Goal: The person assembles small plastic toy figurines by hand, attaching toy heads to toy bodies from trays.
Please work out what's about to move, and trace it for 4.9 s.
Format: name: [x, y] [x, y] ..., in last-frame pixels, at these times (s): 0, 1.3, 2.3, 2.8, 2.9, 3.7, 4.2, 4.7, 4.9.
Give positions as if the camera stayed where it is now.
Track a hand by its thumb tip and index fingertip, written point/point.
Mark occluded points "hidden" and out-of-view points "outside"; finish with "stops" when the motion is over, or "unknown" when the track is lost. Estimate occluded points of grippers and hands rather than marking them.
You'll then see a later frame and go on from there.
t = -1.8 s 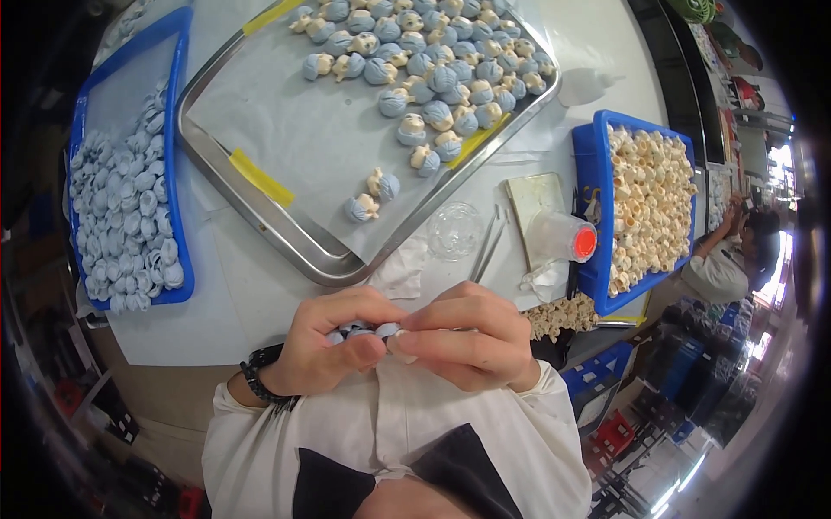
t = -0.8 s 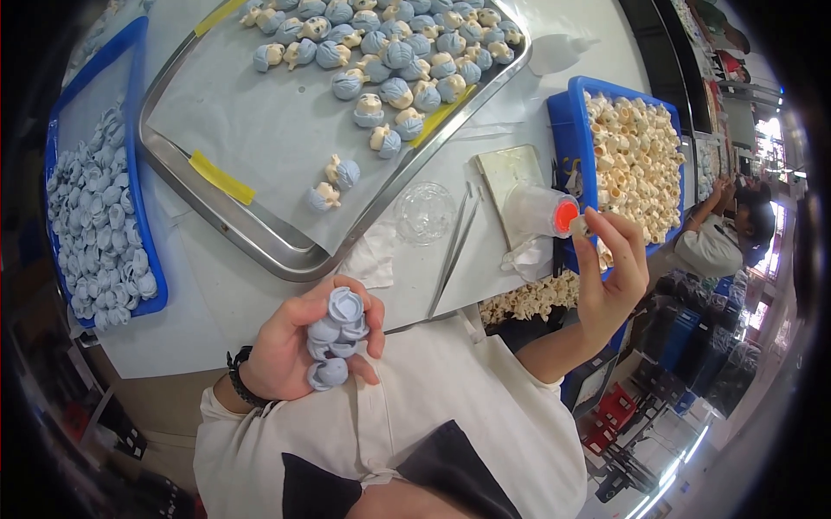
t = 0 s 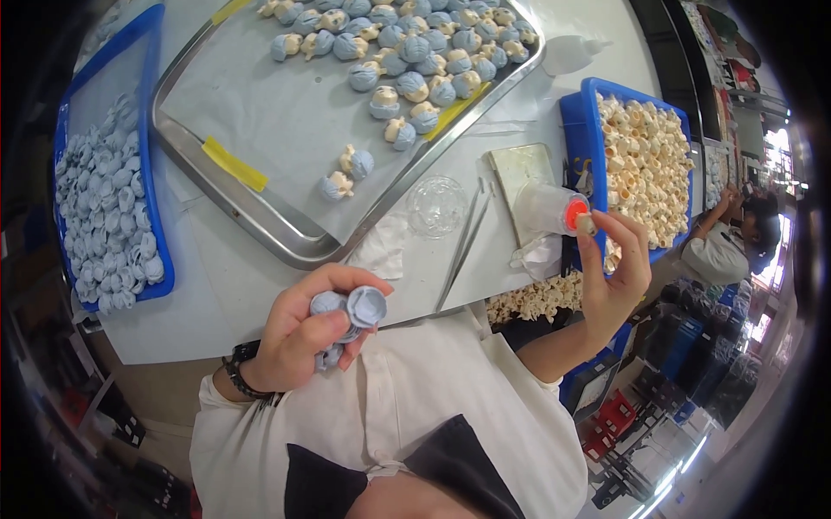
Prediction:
bunch of light blue toy hair pieces: [344, 322] [351, 296] [340, 297] [335, 293] [331, 289] [305, 323] [331, 315] [347, 304] [350, 293]
cream toy head: [586, 224] [436, 311] [408, 305] [392, 296] [387, 283] [358, 191] stops
left hand: [343, 314]/[381, 288] [376, 312]/[384, 277] [366, 308]/[379, 282] [364, 296]/[378, 286] [360, 289]/[373, 278] [279, 293]/[333, 292] [323, 269]/[380, 265] [358, 291]/[389, 264] [369, 308]/[378, 264]
right hand: [584, 234]/[599, 216] [428, 320]/[450, 307] [413, 308]/[415, 300] [381, 326]/[383, 278] [373, 316]/[380, 264] [647, 221]/[665, 198] [653, 222]/[659, 210] [431, 288]/[415, 277] [417, 305]/[414, 286]

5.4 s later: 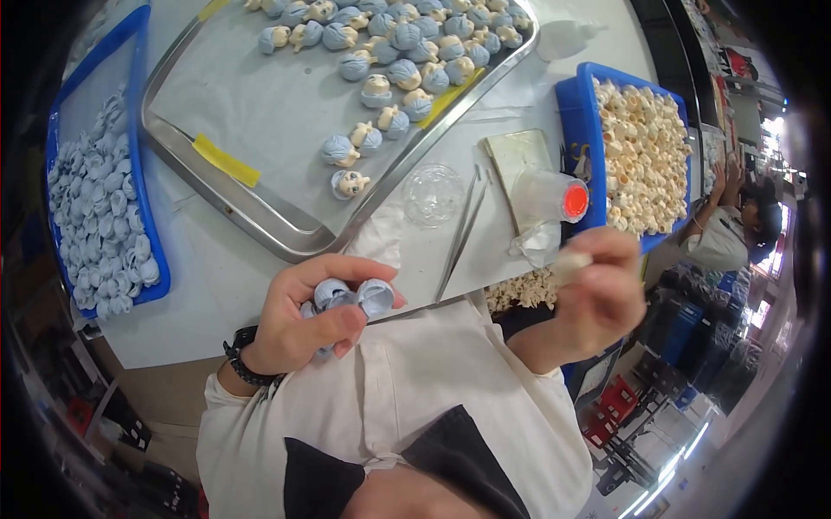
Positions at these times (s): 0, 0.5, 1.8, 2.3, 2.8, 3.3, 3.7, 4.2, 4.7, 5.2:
bunch of light blue toy hair pieces: [344, 301] [351, 298] [359, 324] [348, 324] [313, 310] [245, 309] [274, 316] [333, 298] [355, 301] [353, 312]
cream toy head: [571, 265] [586, 206] [424, 336] [396, 316] [366, 312] [336, 224] [308, 114] stops
cream toy head: hidden hidden hidden hidden hidden hidden hidden [619, 203] [642, 260] [425, 294]
left hand: [356, 311]/[380, 266] [372, 318]/[383, 274] [388, 350]/[370, 280] [392, 345]/[386, 281] [356, 329]/[373, 285] [231, 277]/[267, 246] [234, 266]/[290, 247] [338, 302]/[365, 258] [358, 321]/[381, 275] [348, 294]/[376, 269]
right hand: [554, 279]/[581, 272] [593, 218]/[603, 198] [433, 330]/[456, 322] [421, 321]/[422, 305] [373, 342]/[374, 287] [339, 261]/[337, 209] [485, 209]/[507, 152] [623, 205]/[630, 192] [623, 257]/[658, 239] [411, 312]/[429, 257]

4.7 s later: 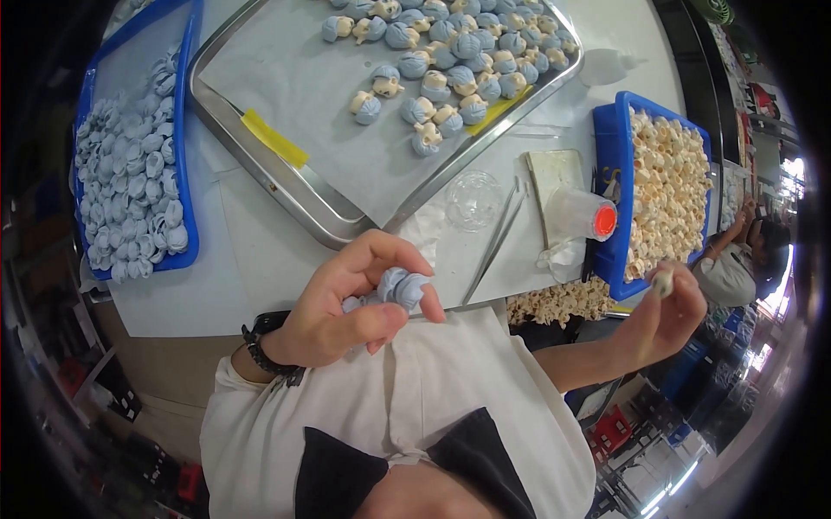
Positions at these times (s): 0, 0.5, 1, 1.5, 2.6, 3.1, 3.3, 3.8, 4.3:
bunch of light blue toy hair pieces: [392, 292] [388, 302] [377, 316] [386, 291] [378, 287] [351, 295] [345, 294] [286, 277] [329, 287]
cream toy head: [662, 280] [470, 288] [414, 285] [622, 235] [518, 296] [423, 299] [413, 302] [407, 214] [404, 145]
left hand: [394, 312]/[420, 269] [387, 284]/[414, 263] [378, 285]/[409, 264] [398, 307]/[417, 260] [392, 309]/[398, 264] [384, 318]/[378, 276] [368, 316]/[366, 278] [257, 252]/[290, 246] [319, 233]/[378, 247]
right hand: [644, 277]/[678, 263] [448, 307]/[478, 252] [413, 299]/[424, 262] [621, 245]/[637, 230] [517, 291]/[550, 272] [418, 319]/[437, 284] [404, 328]/[424, 289] [398, 245]/[421, 204] [575, 259]/[584, 232]

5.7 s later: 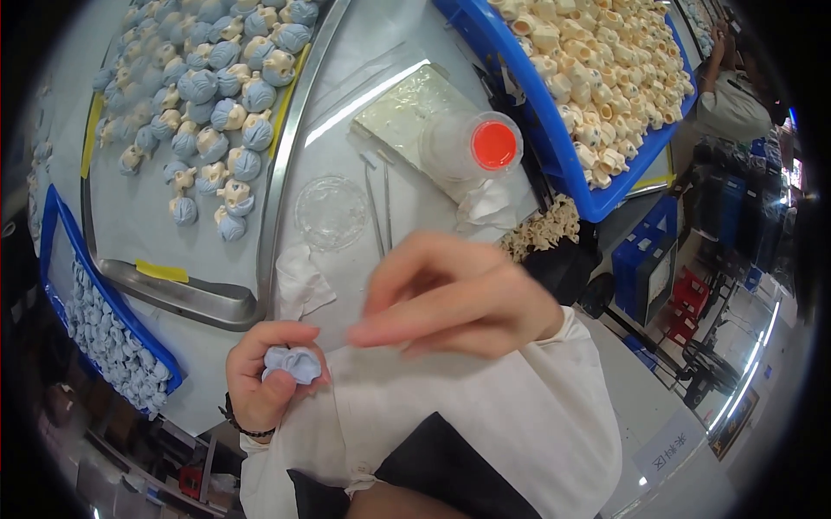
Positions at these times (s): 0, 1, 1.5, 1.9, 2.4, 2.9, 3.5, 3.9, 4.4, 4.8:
bunch of light blue toy hair pieces: [291, 365] [310, 370] [278, 351] [276, 351] [266, 347] [276, 351] [255, 363] [258, 369] [248, 352] [192, 402]
cream toy head: hidden hidden [529, 145] [519, 143] [539, 147] [373, 336] [310, 347] [308, 353] [275, 337] [254, 306]
left hand: [278, 374]/[305, 316] [314, 374]/[330, 337] [264, 354]/[291, 309] [267, 363]/[296, 312] [262, 356]/[273, 294] [285, 360]/[303, 314] [291, 367]/[278, 329] [292, 372]/[283, 332] [249, 339]/[280, 313] [153, 383]/[167, 373]
right hand: [409, 356]/[388, 333] [397, 350]/[358, 344] [543, 162]/[545, 126] [535, 162]/[531, 134] [543, 167]/[554, 134] [381, 335]/[353, 336] [331, 357]/[295, 359] [326, 368]/[285, 359] [275, 359]/[242, 323] [238, 290]/[201, 253]

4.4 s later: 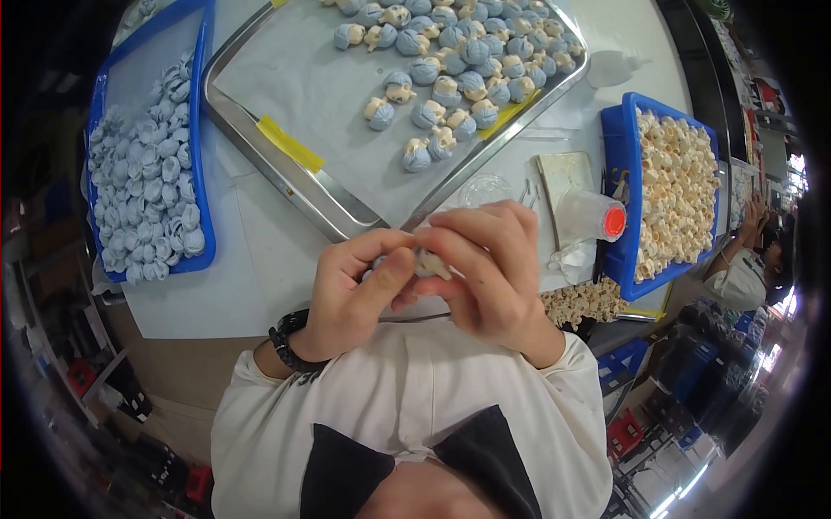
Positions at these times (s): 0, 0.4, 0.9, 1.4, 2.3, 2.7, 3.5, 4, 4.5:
bunch of light blue toy hair pieces: [374, 267] [272, 287] [400, 307] [400, 283] [396, 268] [393, 268] [415, 271] [394, 279] [375, 292]
cream toy head: [431, 263] [411, 231] [391, 199] stops
cream toy head: hidden hidden hidden [476, 277] [628, 221] [621, 220] [627, 233] [481, 278] [445, 278]
left hand: [402, 253]/[429, 249] [231, 237]/[268, 237] [390, 311]/[428, 281] [400, 254]/[431, 233] [408, 286]/[421, 237] [398, 289]/[409, 238] [398, 260]/[436, 233] [428, 287]/[435, 240] [426, 297]/[424, 258]
right hand: [416, 283]/[430, 233] [386, 211]/[399, 157] [666, 221]/[679, 211] [468, 297]/[460, 243] [622, 235]/[638, 221] [613, 232]/[629, 219] [618, 244]/[641, 232] [467, 302]/[497, 280] [455, 306]/[464, 270]

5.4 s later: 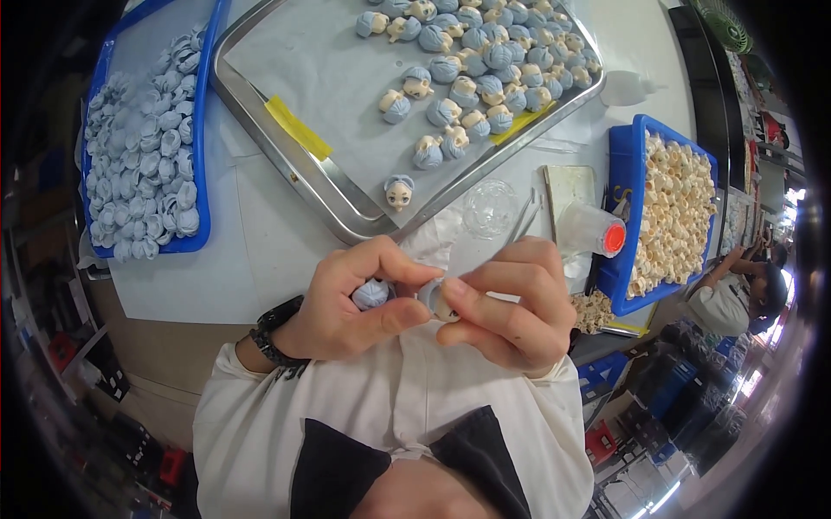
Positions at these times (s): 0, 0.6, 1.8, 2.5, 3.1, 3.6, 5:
bunch of light blue toy hair pieces: [373, 293] [326, 268] [369, 274] [378, 275] [346, 259] [399, 262] [409, 289]
cream toy head: [447, 302] [440, 182] [378, 133] stops
cream toy head: hidden hidden [577, 325] [522, 265] [519, 243] hidden [644, 258]
left hand: [424, 312]/[421, 276] [312, 228]/[353, 243] [356, 203]/[412, 242] [380, 225]/[434, 243] [315, 190]/[382, 235] [412, 274]/[431, 258] [406, 304]/[427, 270]
right hand: [443, 331]/[456, 285] [414, 217]/[440, 163] [582, 352]/[614, 329] [511, 284]/[521, 237] [515, 263]/[520, 219] [454, 338]/[427, 307] [637, 271]/[659, 250]

